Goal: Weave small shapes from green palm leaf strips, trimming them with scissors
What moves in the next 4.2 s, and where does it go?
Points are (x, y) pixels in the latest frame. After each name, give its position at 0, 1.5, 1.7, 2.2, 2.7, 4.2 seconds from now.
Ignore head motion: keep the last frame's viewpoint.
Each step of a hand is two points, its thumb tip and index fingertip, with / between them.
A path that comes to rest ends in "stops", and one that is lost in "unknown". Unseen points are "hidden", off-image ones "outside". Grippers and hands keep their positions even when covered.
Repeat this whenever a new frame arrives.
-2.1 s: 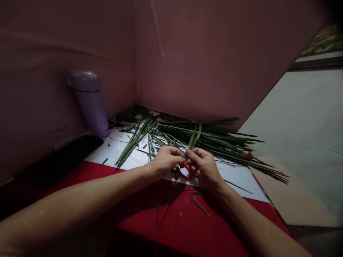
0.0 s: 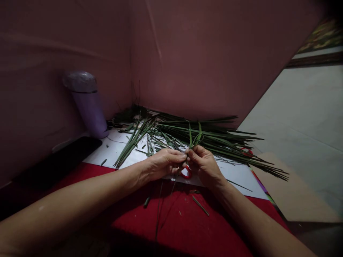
partly woven green palm leaf strip: (188, 152) (186, 149) (186, 149) (186, 152) (187, 153) (178, 145)
left hand: (188, 158)/(188, 161) (189, 154)/(184, 161) (187, 155)/(183, 162) (188, 157)/(184, 161) (192, 159)/(185, 166) (182, 147)/(183, 149)
right hand: (188, 150)/(191, 154) (188, 149)/(189, 156) (186, 151)/(188, 155) (194, 144)/(195, 148) (192, 145)/(197, 151) (180, 155)/(180, 163)

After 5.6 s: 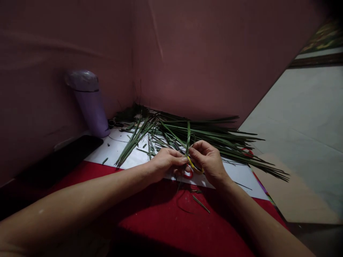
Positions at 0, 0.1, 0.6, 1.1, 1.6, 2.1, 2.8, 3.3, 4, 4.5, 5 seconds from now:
partly woven green palm leaf strip: (187, 153) (187, 153) (187, 153) (187, 154) (188, 153) (187, 152) (177, 143) (179, 144) (178, 141) stops
left hand: (191, 159)/(189, 165) (191, 160)/(190, 166) (191, 161)/(189, 168) (191, 160)/(189, 165) (191, 159)/(188, 164) (190, 156)/(188, 162) (182, 144)/(181, 149) (183, 146)/(181, 151) (183, 143)/(179, 150) stops
right hand: (189, 148)/(194, 152) (189, 149)/(193, 152) (188, 151)/(192, 153) (189, 149)/(192, 152) (190, 149)/(194, 151) (190, 148)/(194, 150) (178, 158)/(180, 163) (176, 160)/(180, 165) (182, 151)/(181, 158) (180, 151)/(176, 162) (185, 149)/(181, 155)

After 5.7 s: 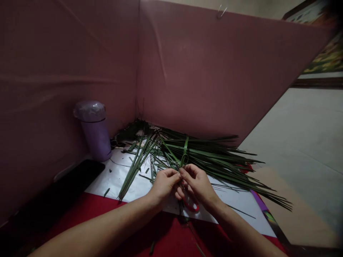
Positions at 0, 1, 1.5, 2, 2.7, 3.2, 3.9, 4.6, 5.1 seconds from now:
right hand: (181, 168)/(182, 172) (184, 141)/(183, 144) (192, 161)/(189, 163) (184, 185)/(181, 181) (181, 198)/(181, 178) (183, 194)/(182, 179) (187, 188)/(182, 182) (188, 187)/(182, 183) (188, 184)/(184, 179)

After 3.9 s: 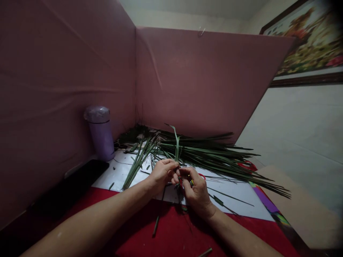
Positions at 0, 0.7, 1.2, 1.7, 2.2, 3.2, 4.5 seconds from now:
left hand: (181, 164)/(180, 167) (181, 164)/(179, 168) (180, 164)/(178, 167) (180, 162)/(177, 167) (179, 162)/(177, 167) (176, 161)/(176, 166) (175, 159)/(175, 165)
right hand: (185, 177)/(179, 172) (185, 177)/(179, 173) (185, 173)/(181, 169) (187, 173)/(183, 168) (186, 173)/(184, 169) (188, 153)/(183, 154) (192, 153)/(183, 152)

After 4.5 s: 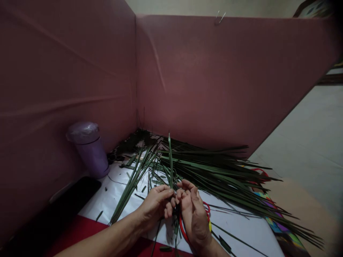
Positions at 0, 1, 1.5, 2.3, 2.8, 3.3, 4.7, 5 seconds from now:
partly woven green palm leaf strip: (172, 186) (172, 186) (172, 186) (172, 186) (172, 185) (172, 185) (180, 187) (180, 188)
left hand: (175, 189)/(174, 196) (175, 190)/(175, 197) (175, 189)/(175, 197) (175, 189)/(175, 197) (175, 190)/(175, 197) (175, 189)/(176, 197) (179, 197)/(178, 205) (180, 199)/(181, 208)
right hand: (195, 186)/(184, 182) (192, 187)/(186, 194) (185, 192)/(185, 193) (183, 194)/(185, 193) (183, 194)/(185, 192) (183, 194)/(184, 192) (179, 189)/(181, 197) (179, 190)/(182, 199)

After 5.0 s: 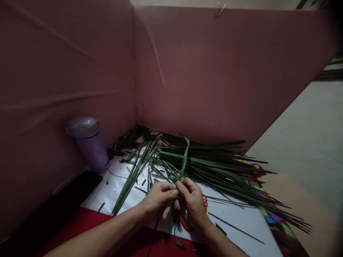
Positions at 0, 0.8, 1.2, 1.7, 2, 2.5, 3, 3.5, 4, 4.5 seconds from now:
partly woven green palm leaf strip: (179, 180) (177, 183) (177, 185) (178, 186) (179, 188) (178, 185) (180, 186) (176, 180) (171, 174) (170, 174)
left hand: (179, 190)/(179, 199) (178, 189)/(178, 199) (180, 191)/(179, 204) (180, 193)/(181, 201) (180, 194)/(181, 202) (179, 192)/(182, 200) (181, 193)/(183, 202) (177, 187)/(181, 194) (172, 179)/(176, 185) (172, 181)/(176, 186)
right hand: (177, 182)/(181, 190) (181, 181)/(182, 185) (180, 183)/(180, 185) (180, 182)/(183, 186) (182, 182)/(185, 185) (184, 179)/(184, 185) (196, 177)/(187, 170) (194, 181)/(186, 175) (199, 178)/(190, 170) (196, 175)/(191, 172)

